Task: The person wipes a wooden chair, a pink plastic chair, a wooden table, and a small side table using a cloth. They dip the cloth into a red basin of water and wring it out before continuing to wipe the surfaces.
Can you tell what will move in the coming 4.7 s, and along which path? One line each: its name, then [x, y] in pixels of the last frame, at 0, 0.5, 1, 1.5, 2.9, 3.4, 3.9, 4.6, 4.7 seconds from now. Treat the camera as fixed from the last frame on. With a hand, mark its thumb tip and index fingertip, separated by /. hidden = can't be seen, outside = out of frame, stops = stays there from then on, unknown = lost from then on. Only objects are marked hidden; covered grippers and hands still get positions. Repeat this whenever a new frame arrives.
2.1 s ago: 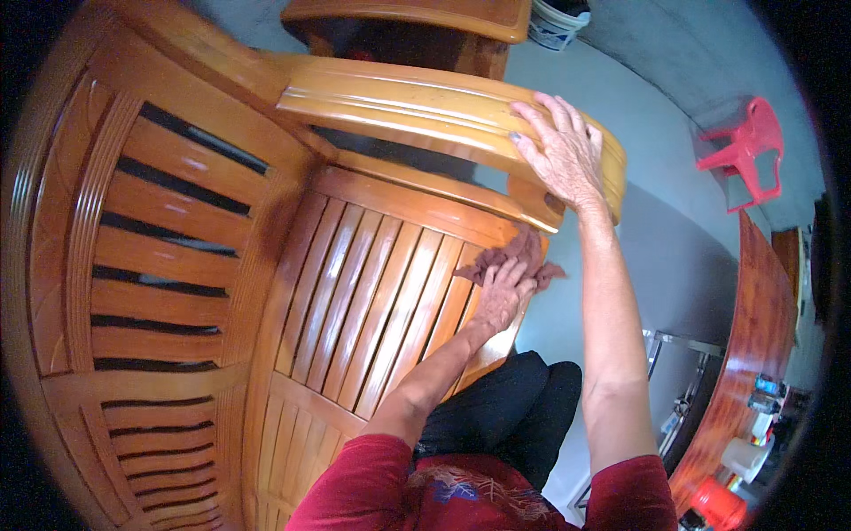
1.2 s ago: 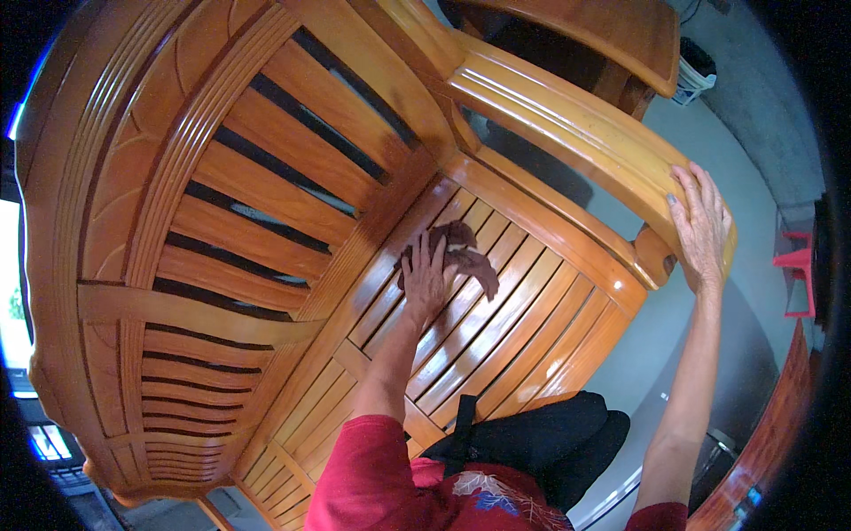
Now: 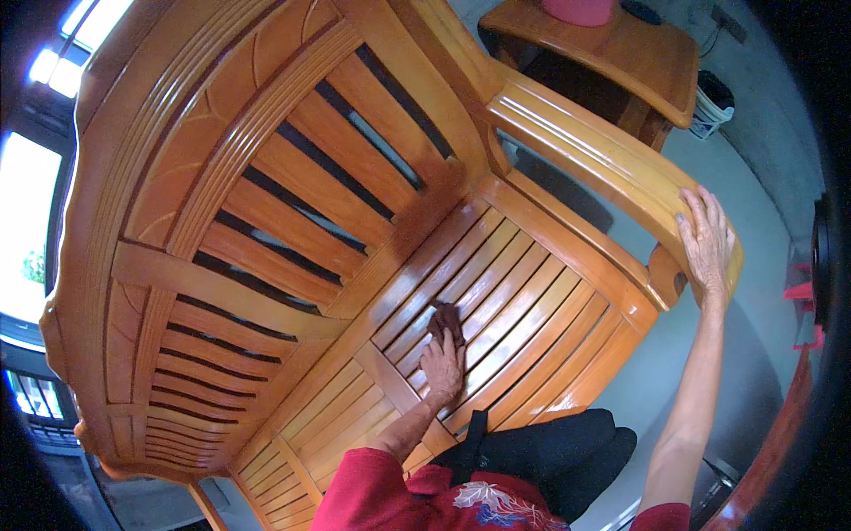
brown cloth: [445, 324] [410, 270] [321, 136] [384, 190] [427, 122] [522, 103] [616, 152] [713, 263] [717, 266]
left hand: [463, 347]/[448, 328] [408, 271]/[400, 264] [319, 172]/[321, 134] [393, 214]/[396, 200] [445, 134]/[444, 117] [528, 110]/[517, 82] [634, 177]/[629, 150] [706, 311]/[709, 300] [711, 313]/[715, 302]
right hand: [684, 222]/[689, 194] [683, 221]/[688, 193] [682, 229]/[688, 200] [681, 228]/[688, 198] [668, 226]/[679, 199] [671, 222]/[682, 197] [705, 214]/[729, 201] [676, 409]/[682, 404] [684, 410]/[687, 405]

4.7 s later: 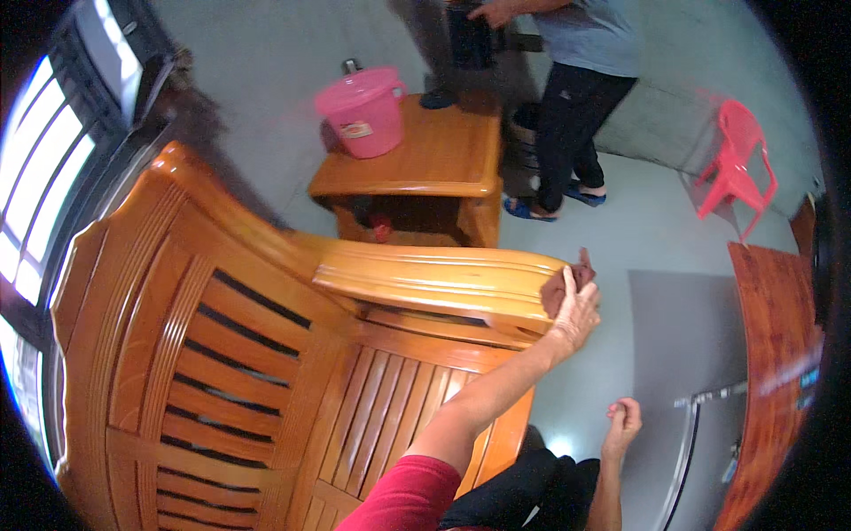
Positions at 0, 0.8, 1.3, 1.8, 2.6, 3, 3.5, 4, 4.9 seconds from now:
brown cloth: [564, 285] [347, 256] [395, 264] [537, 287] [510, 354] [417, 344] [468, 334] [518, 396] [541, 326]
left hand: [581, 325]/[582, 312] [363, 262]/[341, 254] [405, 278]/[395, 257] [561, 300]/[562, 280] [517, 370]/[512, 348] [432, 351]/[417, 337] [480, 355]/[480, 338] [483, 408]/[510, 409] [523, 283]/[516, 253]
right hand: [619, 406]/[618, 400] [502, 300]/[505, 273] [494, 300]/[511, 265] [544, 420]/[554, 401] [576, 461]/[579, 455] [562, 463]/[564, 456] [557, 462]/[561, 455] [479, 427]/[492, 408] [499, 317]/[520, 301]

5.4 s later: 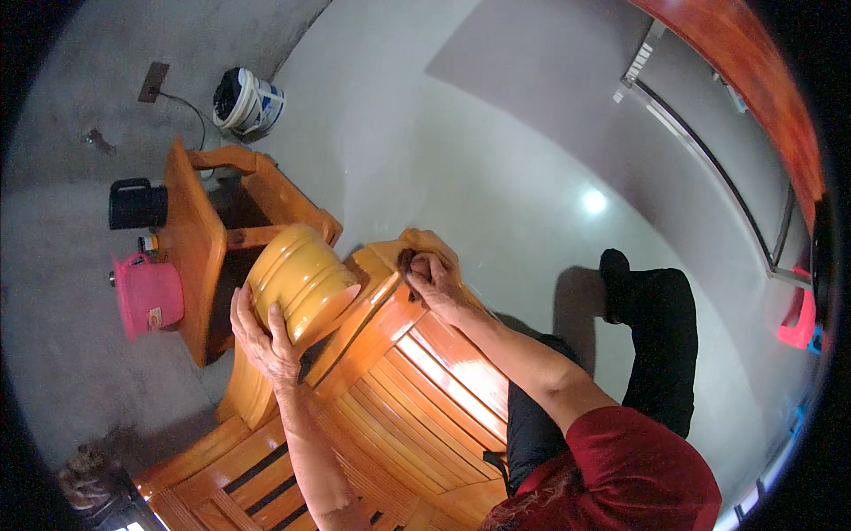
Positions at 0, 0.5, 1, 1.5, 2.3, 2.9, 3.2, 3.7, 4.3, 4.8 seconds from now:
brown cloth: [411, 268] [403, 259] [404, 238] [453, 284] [410, 234] [501, 305] [366, 244] [347, 335] [431, 284] [439, 274]
right hand: [407, 274]/[410, 264] [396, 255]/[397, 246] [411, 239]/[408, 223] [455, 294]/[447, 280] [421, 253]/[409, 236] [502, 315]/[490, 310] [366, 255]/[362, 237] [367, 343]/[354, 331] [434, 289]/[433, 281] [454, 285]/[445, 263]

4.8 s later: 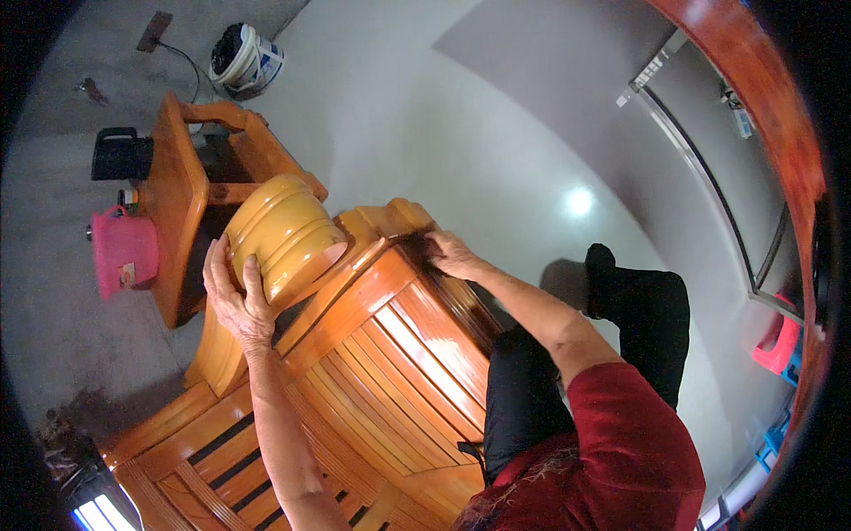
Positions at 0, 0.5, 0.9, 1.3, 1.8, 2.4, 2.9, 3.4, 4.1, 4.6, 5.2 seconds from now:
brown cloth: [422, 248] [484, 312] [543, 267] [582, 249] [562, 104] [734, 73] outside outside outside outside outside
left hand: [249, 257]/[225, 238] [245, 256]/[224, 236] [240, 261]/[219, 242] [249, 248]/[228, 231] [249, 270]/[220, 252] [359, 292]/[327, 256] [470, 359]/[447, 335] [408, 235]/[398, 227] [424, 19]/[418, 32] outside outside
right hand: [436, 261]/[428, 237] [496, 320]/[471, 311] [539, 274]/[541, 264] [585, 236]/[581, 224] [608, 119]/[594, 103] [731, 89]/[742, 70] [644, 26]/outside outside outside outside outside

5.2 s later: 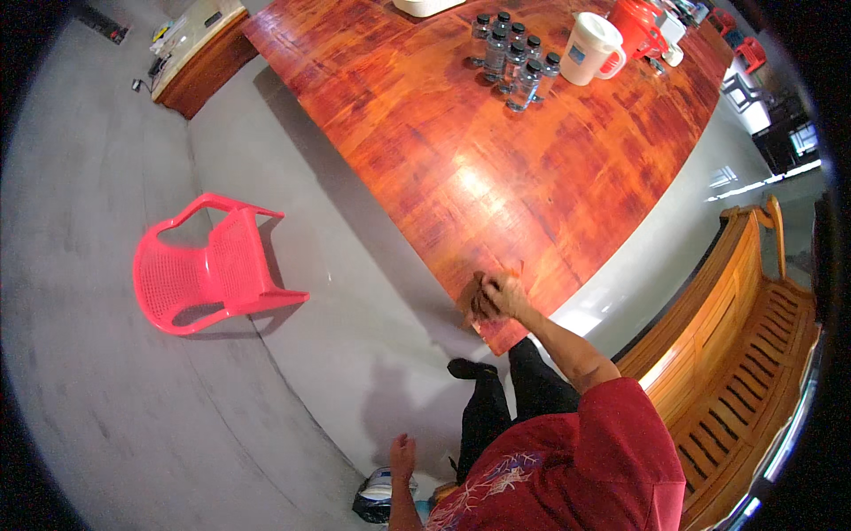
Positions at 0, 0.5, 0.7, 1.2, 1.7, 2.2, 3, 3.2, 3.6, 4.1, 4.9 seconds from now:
brown cloth: [484, 300] [491, 245] [491, 246] [437, 213] [409, 198] [431, 190] [352, 135] [304, 210] [184, 257] [131, 238] [149, 217]
pink plastic chair: [217, 271] [217, 271] [217, 271] [217, 271] [217, 271] [217, 271] [210, 274] [210, 280] [205, 272] [184, 270] [183, 266]
left hand: [414, 437]/[407, 432] [385, 399]/[381, 392] [376, 396]/[370, 389] [380, 373]/[375, 368] [341, 364]/[339, 357] [298, 358]/[298, 354] [179, 332]/[166, 327] [156, 314]/[146, 311] [146, 301]/[148, 305] [138, 291]/[135, 287] [138, 303]/[133, 300]
right hand: [483, 288]/[484, 281] [511, 253]/[518, 243] [498, 253]/[510, 228] [432, 228]/[427, 204] [405, 210]/[404, 188] [429, 192]/[446, 179] [350, 126]/[356, 117] [301, 199]/[306, 198] [184, 262]/[185, 256] [130, 238]/[130, 227] [148, 221]/[146, 213]

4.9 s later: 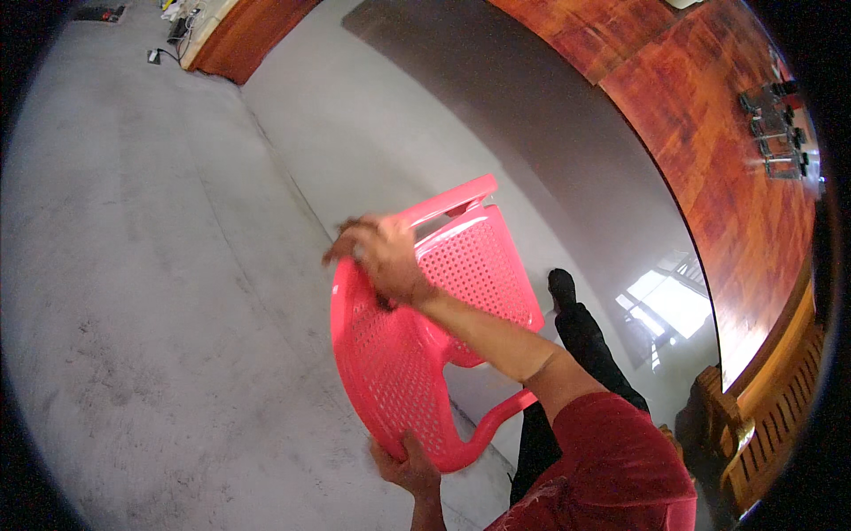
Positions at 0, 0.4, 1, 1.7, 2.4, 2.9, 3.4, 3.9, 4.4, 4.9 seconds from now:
brown cloth: [362, 250] [457, 166] [402, 308] [391, 423] [417, 353] [447, 421] [529, 375] [485, 393] [432, 377] [408, 365]
pink plastic chair: [432, 319] [430, 315] [424, 312] [421, 320] [413, 327] [420, 323] stops
left hand: [406, 432]/[383, 428] [428, 430]/[393, 425] [401, 431]/[374, 418] [371, 422]/[360, 408] [362, 423]/[353, 402] [378, 403]/[376, 395] [376, 408]/[368, 395] [381, 411]/[373, 400] [390, 417]/[374, 403] [390, 418]/[377, 402]
right hand: [357, 259]/[349, 242] [452, 179]/[461, 166] [400, 307]/[398, 287] [399, 437]/[383, 414] [415, 352]/[405, 338] [461, 437]/[445, 419] [533, 385]/[527, 370] [493, 402]/[488, 395] [437, 374]/[427, 360] [409, 361]/[398, 358]

